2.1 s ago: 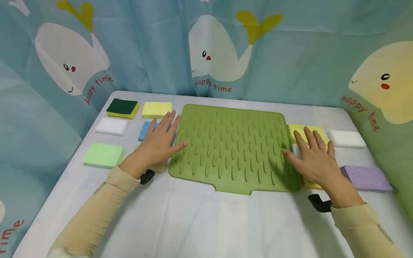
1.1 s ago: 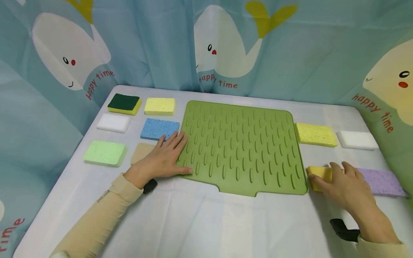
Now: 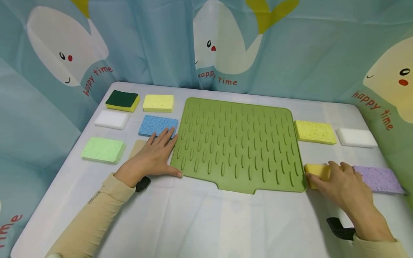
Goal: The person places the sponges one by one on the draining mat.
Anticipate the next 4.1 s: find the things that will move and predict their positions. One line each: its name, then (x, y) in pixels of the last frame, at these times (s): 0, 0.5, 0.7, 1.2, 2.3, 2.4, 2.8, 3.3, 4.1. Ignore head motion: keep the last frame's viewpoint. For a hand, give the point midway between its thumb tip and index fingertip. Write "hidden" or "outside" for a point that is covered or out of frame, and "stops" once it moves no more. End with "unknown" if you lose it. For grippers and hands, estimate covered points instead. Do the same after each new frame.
yellow sponge with a round gray mark: (326, 177) (326, 177) (326, 177) (324, 175) (300, 155) (296, 154) (283, 150) (263, 148) (246, 148)
right hand: (328, 171) (329, 176) (330, 176) (328, 169) (301, 153) (297, 153) (284, 150) (266, 147) (251, 145)

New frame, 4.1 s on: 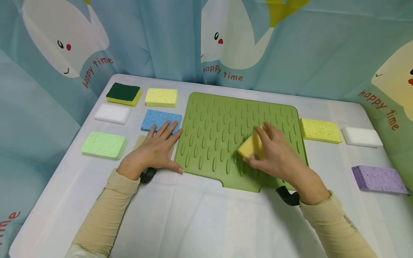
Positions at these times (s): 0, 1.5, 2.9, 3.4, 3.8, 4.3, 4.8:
yellow sponge with a round gray mark: (254, 146) (242, 145) (215, 148) (201, 148) (193, 148) stops
right hand: (259, 143) (246, 144) (218, 149) (205, 149) (196, 149) (193, 149) (203, 146)

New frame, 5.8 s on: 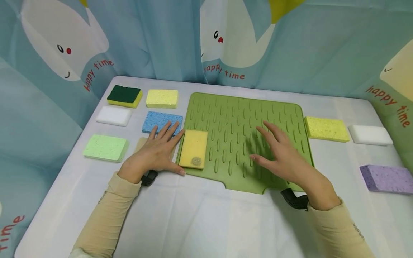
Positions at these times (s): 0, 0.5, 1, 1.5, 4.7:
purple sponge: (388, 178) (388, 178) (388, 178) (388, 178) (376, 174)
right hand: (262, 142) (283, 144) (301, 144) (321, 149) (389, 165)

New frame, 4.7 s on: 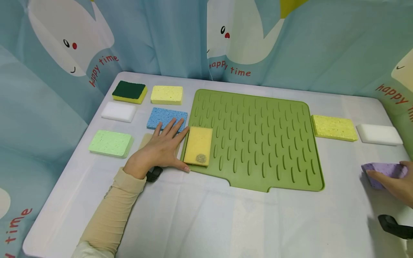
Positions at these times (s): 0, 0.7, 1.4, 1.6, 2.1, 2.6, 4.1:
purple sponge: (386, 175) (371, 166) (351, 157) (346, 156) (334, 152) (321, 149) (285, 145)
right hand: (399, 165) (382, 159) (357, 150) (352, 148) (339, 145) (326, 143) (290, 143)

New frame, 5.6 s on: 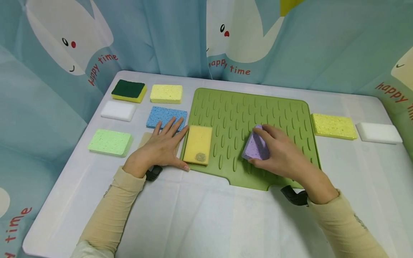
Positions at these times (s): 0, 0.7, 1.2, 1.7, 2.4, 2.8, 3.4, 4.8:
purple sponge: (257, 145) (241, 146) (229, 149) (225, 150) (222, 151) (222, 149) (223, 150) (226, 151)
right hand: (261, 145) (244, 148) (230, 151) (225, 154) (222, 157) (223, 153) (224, 153) (267, 131)

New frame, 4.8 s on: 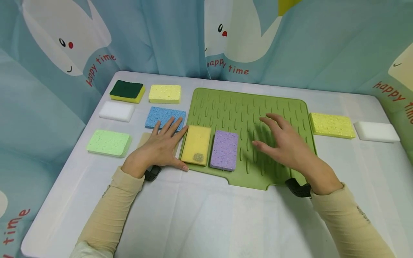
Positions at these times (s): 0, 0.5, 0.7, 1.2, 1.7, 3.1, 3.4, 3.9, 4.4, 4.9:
right hand: (265, 131) (279, 130) (285, 130) (299, 127) (310, 124) (334, 120) stops

